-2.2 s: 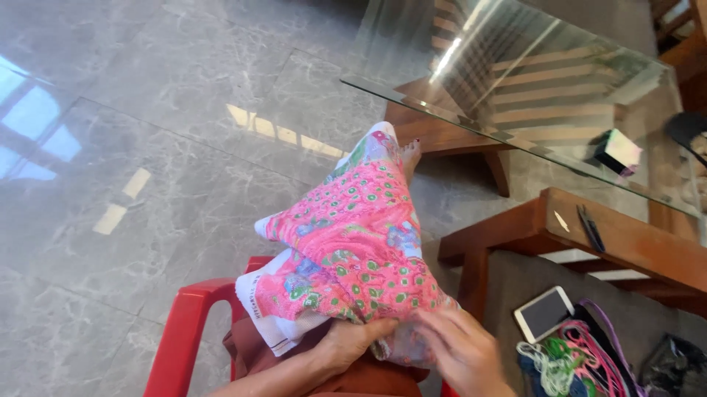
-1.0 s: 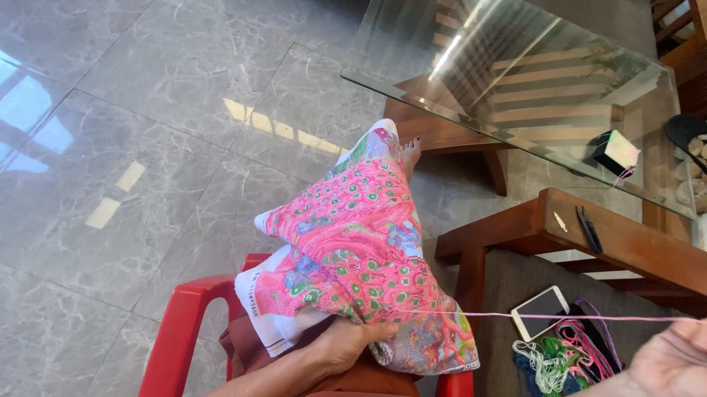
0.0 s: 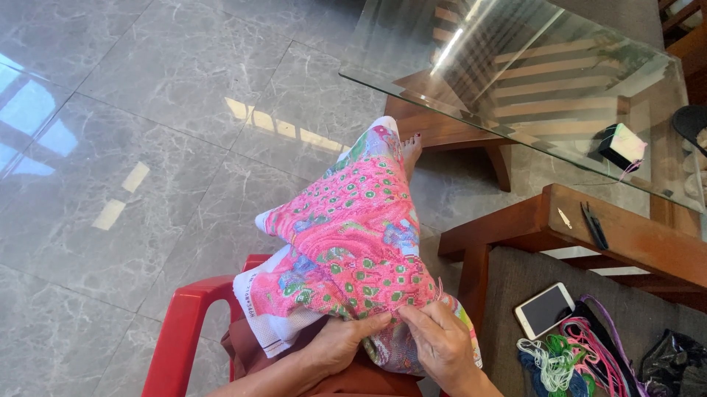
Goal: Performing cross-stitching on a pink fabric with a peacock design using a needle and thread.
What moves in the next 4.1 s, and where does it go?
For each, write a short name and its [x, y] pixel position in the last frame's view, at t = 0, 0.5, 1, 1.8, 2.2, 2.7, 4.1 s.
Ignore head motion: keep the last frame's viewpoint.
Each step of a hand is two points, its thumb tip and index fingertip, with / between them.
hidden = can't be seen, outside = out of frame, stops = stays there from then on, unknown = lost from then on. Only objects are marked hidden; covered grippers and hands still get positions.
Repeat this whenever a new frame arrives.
left hand: [390, 316]/[390, 296] [390, 317]/[389, 293] [391, 314]/[383, 295] [385, 312]/[384, 293] [386, 314]/[390, 298] [389, 314]/[394, 295] [391, 320]/[402, 306]
right hand: [407, 318]/[404, 304] [412, 314]/[400, 307] [413, 311]/[402, 310] [404, 316]/[397, 305] [402, 316]/[394, 308] [401, 317]/[398, 312] [403, 317]/[401, 320]

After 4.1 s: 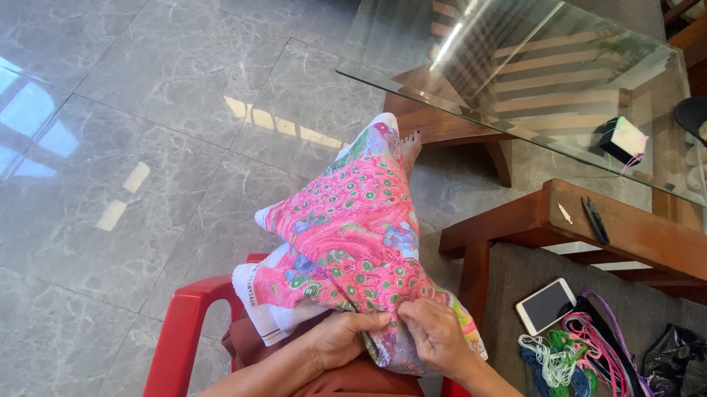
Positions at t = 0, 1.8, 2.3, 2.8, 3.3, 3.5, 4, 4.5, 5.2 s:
needle with pink thread: [397, 314] [402, 349] [415, 339] [428, 328] [402, 319] [402, 319] [401, 319] stops
left hand: [390, 317]/[401, 303] [402, 332]/[394, 325] [398, 325]/[383, 300] [396, 326]/[391, 301] [395, 328]/[395, 306] [396, 328]/[396, 305] [398, 327]/[395, 313] [387, 314]/[387, 292] [389, 315]/[397, 295]
right hand: [402, 314]/[400, 317] [411, 353]/[414, 360] unknown

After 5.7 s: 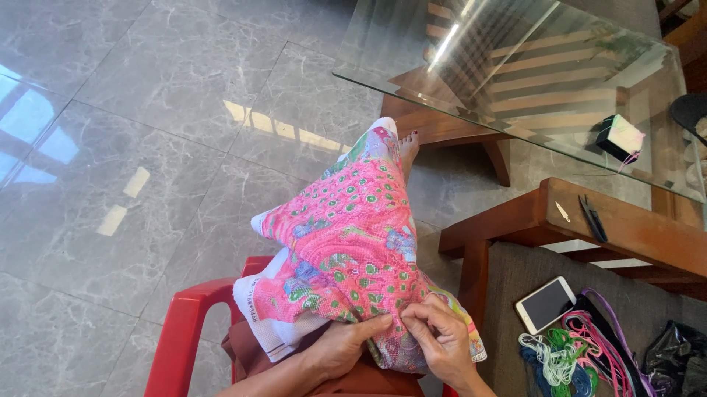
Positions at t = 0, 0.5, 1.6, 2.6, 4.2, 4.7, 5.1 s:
needle with pink thread: [399, 316] [397, 318] [402, 322] [697, 212] [458, 250] [408, 266] [398, 262]
left hand: [390, 316]/[397, 293] [391, 318]/[399, 297] [399, 328]/[400, 299] [399, 327]/[394, 301] [357, 337]/[359, 336] [408, 284]/[409, 281] [400, 279]/[394, 285]
right hand: [404, 319]/[400, 316] [402, 316]/[399, 318] [404, 317]/[405, 316] outside/[692, 213] [471, 252]/[470, 252] [410, 264]/[410, 271] [403, 259]/[401, 273]

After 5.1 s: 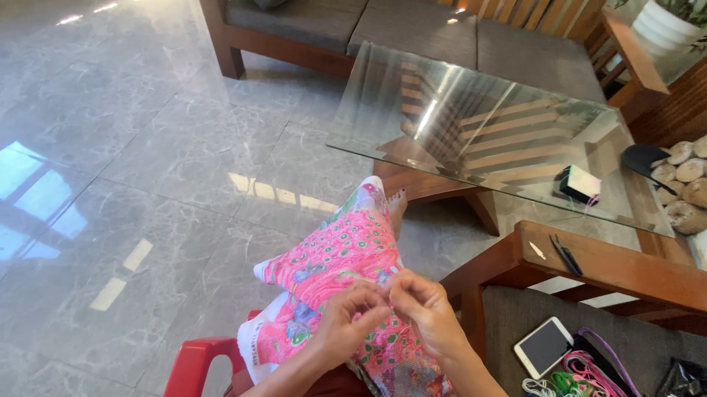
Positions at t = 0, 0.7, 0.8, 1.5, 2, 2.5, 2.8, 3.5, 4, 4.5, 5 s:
needle with pink thread: [387, 293] [373, 302] [375, 303] [378, 305] [378, 310] [376, 310] [381, 313] [426, 306] [430, 300] [429, 293] [404, 311]
left hand: [389, 310]/[385, 316] [369, 300]/[367, 307] [371, 302]/[367, 310] [374, 303]/[366, 312] [371, 308]/[368, 318] [367, 304]/[364, 312] [369, 310]/[363, 315] [330, 288]/[327, 302] [319, 280]/[317, 291] [344, 241]/[342, 250] [329, 264]/[342, 252]
right hand: [390, 290]/[389, 302] [378, 309]/[372, 303] [379, 309]/[375, 308] [382, 313]/[379, 312] [385, 313]/[382, 321] [383, 314]/[384, 322] [390, 314]/[393, 321] [448, 284]/[443, 285] [449, 278]/[443, 279] [444, 280]/[438, 277] [414, 297]/[407, 297]

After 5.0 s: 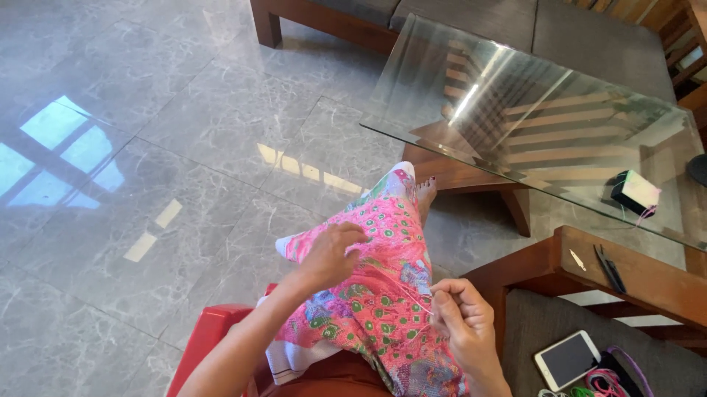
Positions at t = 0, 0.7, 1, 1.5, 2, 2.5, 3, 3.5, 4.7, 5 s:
needle with pink thread: [428, 310] [360, 325] [362, 304] [369, 293] [399, 294] [412, 290] [405, 297] [401, 306] stops
left hand: [352, 250]/[366, 239] [366, 268]/[360, 273] [363, 268]/[359, 272] [367, 274]/[364, 276] [400, 291]/[391, 298] [406, 302]/[406, 303] [392, 301]/[394, 308] [403, 314]/[399, 313] [384, 290]/[382, 301] [389, 301]/[382, 302]
right hand: [439, 296]/[432, 295] [333, 378]/[329, 379] [390, 340]/[391, 330] [451, 307]/[449, 294] [409, 301]/[403, 292] [418, 292]/[415, 296] [419, 296]/[415, 302] [411, 300]/[407, 302] [409, 306]/[406, 314] [413, 301]/[410, 308]

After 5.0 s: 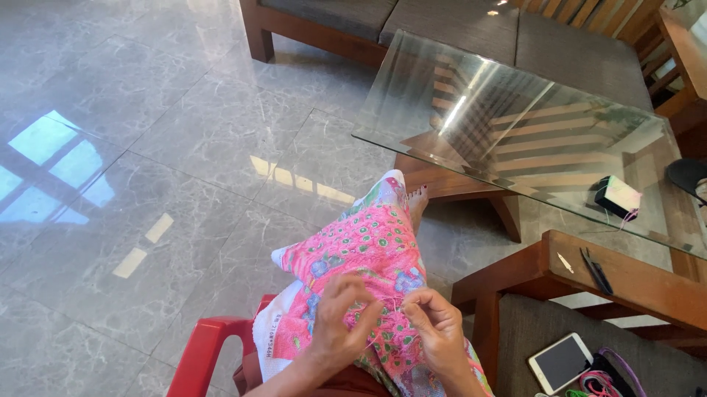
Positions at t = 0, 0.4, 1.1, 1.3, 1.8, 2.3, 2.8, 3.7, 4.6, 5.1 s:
left hand: [383, 305]/[376, 306] [391, 318]/[391, 318] [392, 317]/[391, 321] [391, 316]/[392, 322] [387, 323]/[382, 328] [370, 343]/[359, 348] [297, 305]/[314, 305] [408, 306]/[411, 308] [406, 320]/[403, 323] [402, 325]/[403, 323]
right hand: [406, 305]/[404, 312] [401, 308]/[399, 312] [399, 310]/[397, 313] [399, 312]/[394, 312] [397, 321]/[394, 318] [414, 309]/[409, 310] [412, 314]/[410, 319] [419, 308]/[415, 316] stops

